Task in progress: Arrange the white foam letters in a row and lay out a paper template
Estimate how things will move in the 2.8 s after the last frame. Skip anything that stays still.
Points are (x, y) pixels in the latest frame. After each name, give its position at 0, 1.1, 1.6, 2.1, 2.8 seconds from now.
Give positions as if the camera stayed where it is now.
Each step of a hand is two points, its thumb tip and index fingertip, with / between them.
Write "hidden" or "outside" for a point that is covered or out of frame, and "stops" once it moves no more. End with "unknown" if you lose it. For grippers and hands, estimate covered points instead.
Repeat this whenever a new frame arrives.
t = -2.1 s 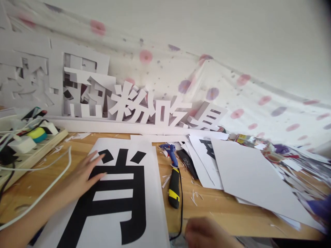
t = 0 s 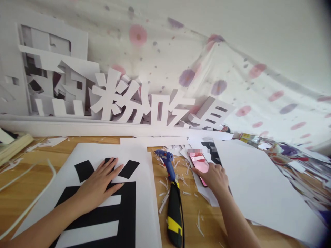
right hand: (194, 166)/(209, 164) (200, 171)/(203, 162) (204, 174)/(207, 166) (205, 174)/(207, 168) (208, 176)/(207, 170)

